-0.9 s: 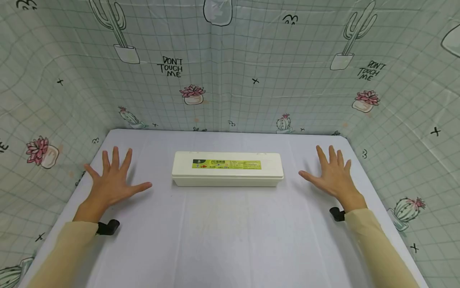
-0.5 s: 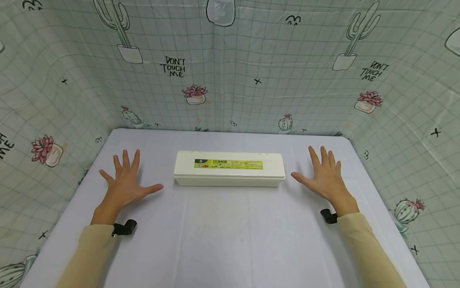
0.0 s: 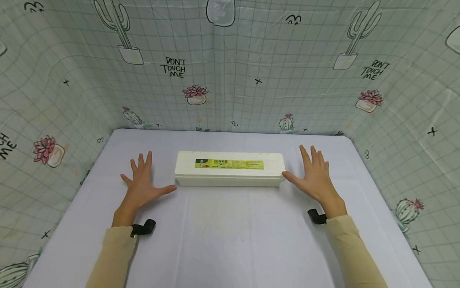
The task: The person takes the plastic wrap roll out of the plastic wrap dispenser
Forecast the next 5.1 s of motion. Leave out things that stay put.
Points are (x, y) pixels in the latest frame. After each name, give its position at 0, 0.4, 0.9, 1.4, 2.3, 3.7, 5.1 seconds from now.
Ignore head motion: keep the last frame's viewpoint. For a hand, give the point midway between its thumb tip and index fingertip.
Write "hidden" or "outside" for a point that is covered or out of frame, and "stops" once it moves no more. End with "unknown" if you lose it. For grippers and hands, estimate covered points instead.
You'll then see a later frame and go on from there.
left hand: (165, 169) (175, 170) (182, 166) (186, 164) (187, 166) (192, 166) (192, 166)
right hand: (293, 158) (283, 159) (268, 161) (262, 163) (258, 167) (259, 166) (264, 163)

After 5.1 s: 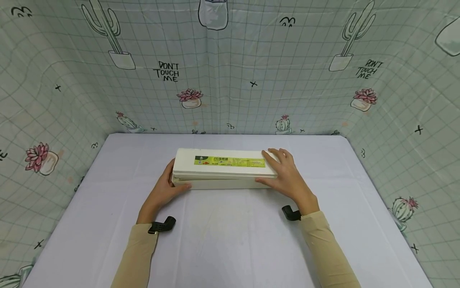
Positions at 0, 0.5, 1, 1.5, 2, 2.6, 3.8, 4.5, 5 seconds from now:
white dispenser lid with yellow-green label: (230, 162) (234, 159) (238, 156) (242, 154) (246, 153) (254, 150) (265, 147) (273, 145) (275, 144)
right hand: (261, 166) (265, 164) (269, 163) (272, 161) (275, 160) (283, 158) (292, 158) (299, 156) (302, 156)

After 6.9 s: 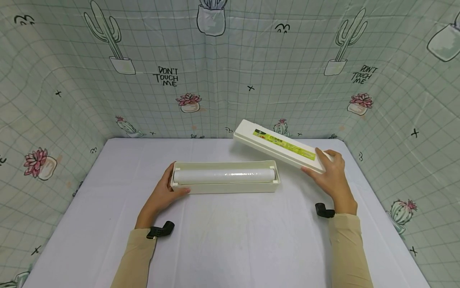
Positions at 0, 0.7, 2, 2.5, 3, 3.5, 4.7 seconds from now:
white dispenser lid with yellow-green label: (284, 146) (288, 146) (304, 149) (307, 150) (310, 150) (313, 150) (318, 152)
right hand: (310, 158) (314, 158) (328, 164) (331, 165) (334, 166) (337, 166) (342, 168)

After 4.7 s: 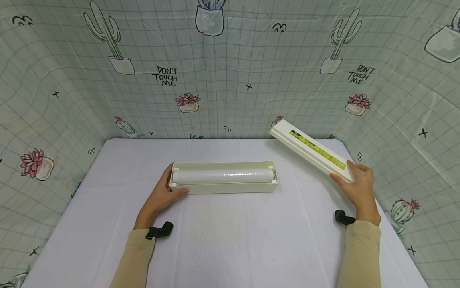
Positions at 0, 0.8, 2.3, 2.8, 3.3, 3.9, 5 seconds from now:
white dispenser lid with yellow-green label: (316, 150) (322, 151) (330, 157) (335, 161) (333, 165) (323, 166) (334, 167)
right hand: (340, 166) (345, 168) (353, 174) (358, 180) (358, 181) (343, 182) (347, 181)

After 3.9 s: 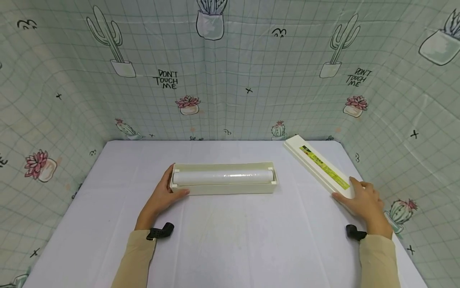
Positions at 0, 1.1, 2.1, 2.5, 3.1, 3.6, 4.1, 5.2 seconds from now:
white dispenser lid with yellow-green label: (322, 167) (332, 168) (337, 171) stops
right hand: (341, 183) (346, 182) (326, 171) (292, 169) (262, 170) (249, 175) (245, 178) (243, 175)

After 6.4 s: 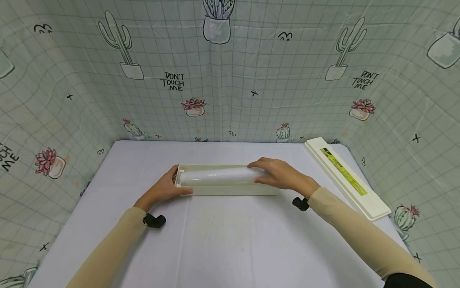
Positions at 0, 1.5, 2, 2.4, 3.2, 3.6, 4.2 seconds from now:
plastic wrap roll: (230, 174) (242, 170) (249, 167) (255, 165) (267, 160) (272, 161) (277, 162)
right hand: (252, 174) (265, 171) (271, 169) (276, 168) (289, 166) (294, 167) (297, 169)

